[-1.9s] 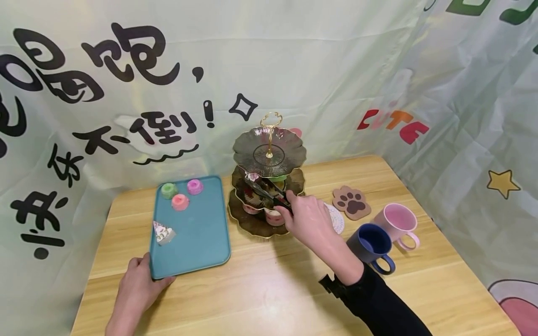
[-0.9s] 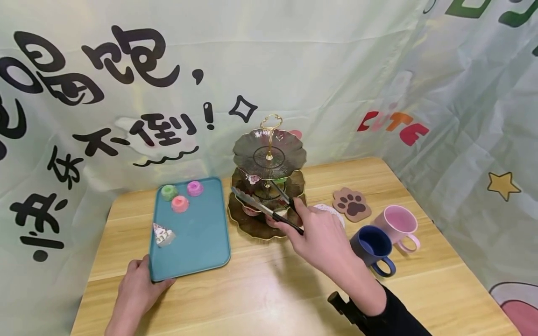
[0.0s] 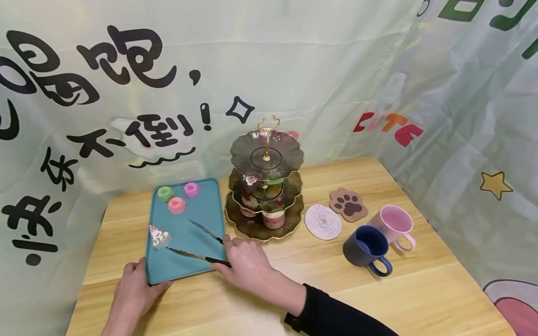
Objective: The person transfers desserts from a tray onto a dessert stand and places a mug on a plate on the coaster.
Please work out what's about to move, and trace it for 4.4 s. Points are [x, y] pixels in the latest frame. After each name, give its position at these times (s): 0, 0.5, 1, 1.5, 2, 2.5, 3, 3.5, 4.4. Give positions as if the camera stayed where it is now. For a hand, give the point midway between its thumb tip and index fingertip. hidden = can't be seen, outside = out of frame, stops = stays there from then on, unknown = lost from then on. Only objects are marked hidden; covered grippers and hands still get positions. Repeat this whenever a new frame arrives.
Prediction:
black-handled metal tongs: [214, 249] [193, 248] [185, 244] [187, 243] [207, 237] [260, 222] [296, 216] [297, 212] [305, 213]
white decorated cake slice: [160, 237] [160, 237] [160, 237] [162, 233] [182, 224] [228, 199] [266, 194] stops
right hand: [229, 251] [210, 253] [202, 251] [203, 249] [226, 244] [277, 227] [314, 230] [314, 225] [320, 227]

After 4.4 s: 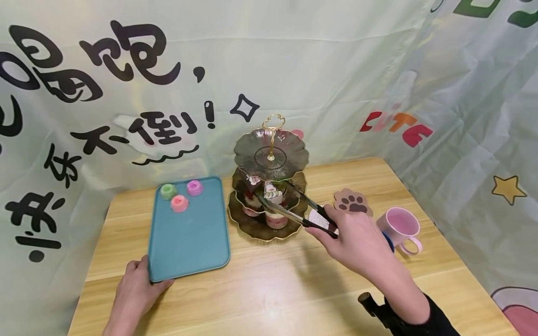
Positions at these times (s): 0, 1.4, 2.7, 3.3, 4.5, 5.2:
black-handled metal tongs: [309, 215] [201, 220] [197, 216] [200, 219] [328, 180] [314, 161]
pink round dessert: [179, 203] [179, 203] [179, 206] [169, 205] [288, 150] [282, 141]
right hand: [325, 229] [217, 220] [213, 224] [219, 226] [349, 202] [334, 176]

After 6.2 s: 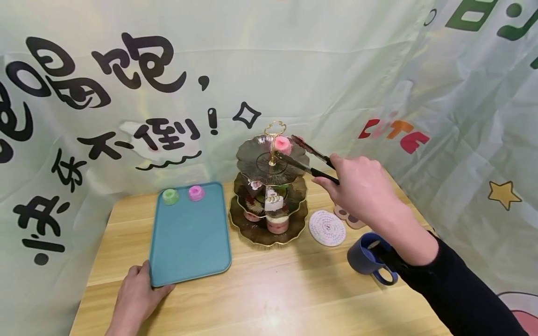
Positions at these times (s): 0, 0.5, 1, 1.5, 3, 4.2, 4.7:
black-handled metal tongs: [318, 167] [341, 195] [273, 237] [211, 222] [205, 207] [210, 202] [262, 185]
purple round dessert: [196, 193] [196, 193] [196, 193] [196, 193] [194, 194] [181, 182] [227, 160]
right hand: [336, 181] [361, 218] [285, 236] [227, 220] [218, 207] [223, 206] [276, 190]

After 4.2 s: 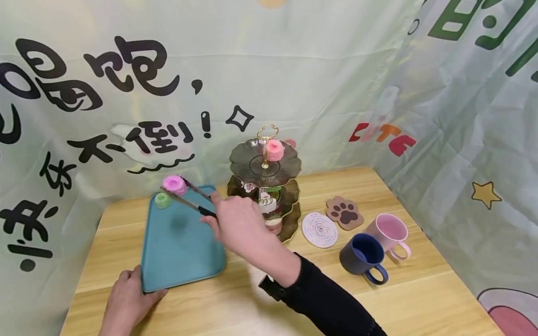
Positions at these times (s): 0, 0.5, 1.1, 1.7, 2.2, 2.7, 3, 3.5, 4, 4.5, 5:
black-handled metal tongs: [203, 204] [255, 186] [281, 180] [279, 179] [279, 179] [274, 181] [251, 198] [200, 219] [186, 219] [185, 219] [181, 214]
purple round dessert: [174, 185] [221, 162] [249, 159] stops
right hand: [216, 208] [270, 191] [294, 187] [292, 182] [293, 188] [289, 186] [266, 200] [216, 218] [199, 216] [199, 218] [194, 215]

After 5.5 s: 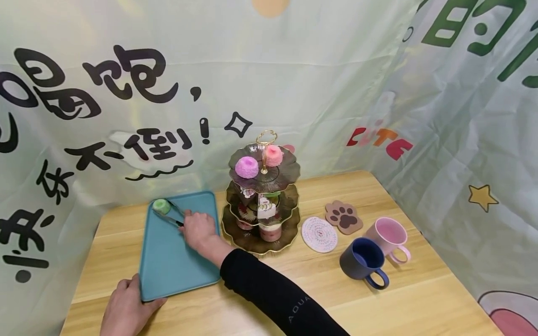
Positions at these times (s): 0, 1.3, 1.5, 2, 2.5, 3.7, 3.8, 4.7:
black-handled metal tongs: [180, 219] [216, 231] [235, 225] [290, 209] [309, 198] [309, 188] [309, 188] [320, 188]
green round dessert: [161, 206] [178, 218] [189, 207] [238, 183] [262, 175] [268, 176] stops
right hand: [192, 221] [229, 237] [248, 231] [302, 216] [321, 205] [324, 199] [324, 198] [339, 209]

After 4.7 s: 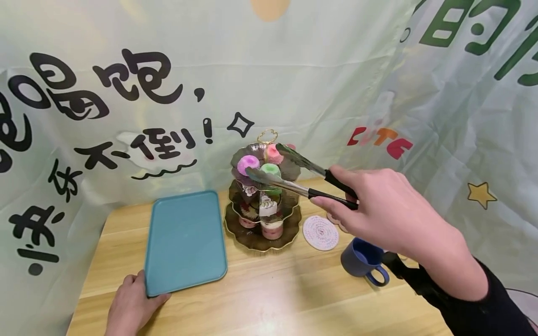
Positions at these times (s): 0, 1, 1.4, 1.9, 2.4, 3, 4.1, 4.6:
black-handled metal tongs: [317, 184] [205, 250] [197, 241] [189, 238] [184, 240] [183, 241] [190, 239] [192, 239]
left hand: [165, 285] [165, 284] [165, 285] [166, 284] [165, 286] [165, 287] [164, 284] [182, 257]
right hand: [336, 204] [219, 246] [211, 239] [203, 237] [198, 247] [195, 251] [209, 245] [268, 220]

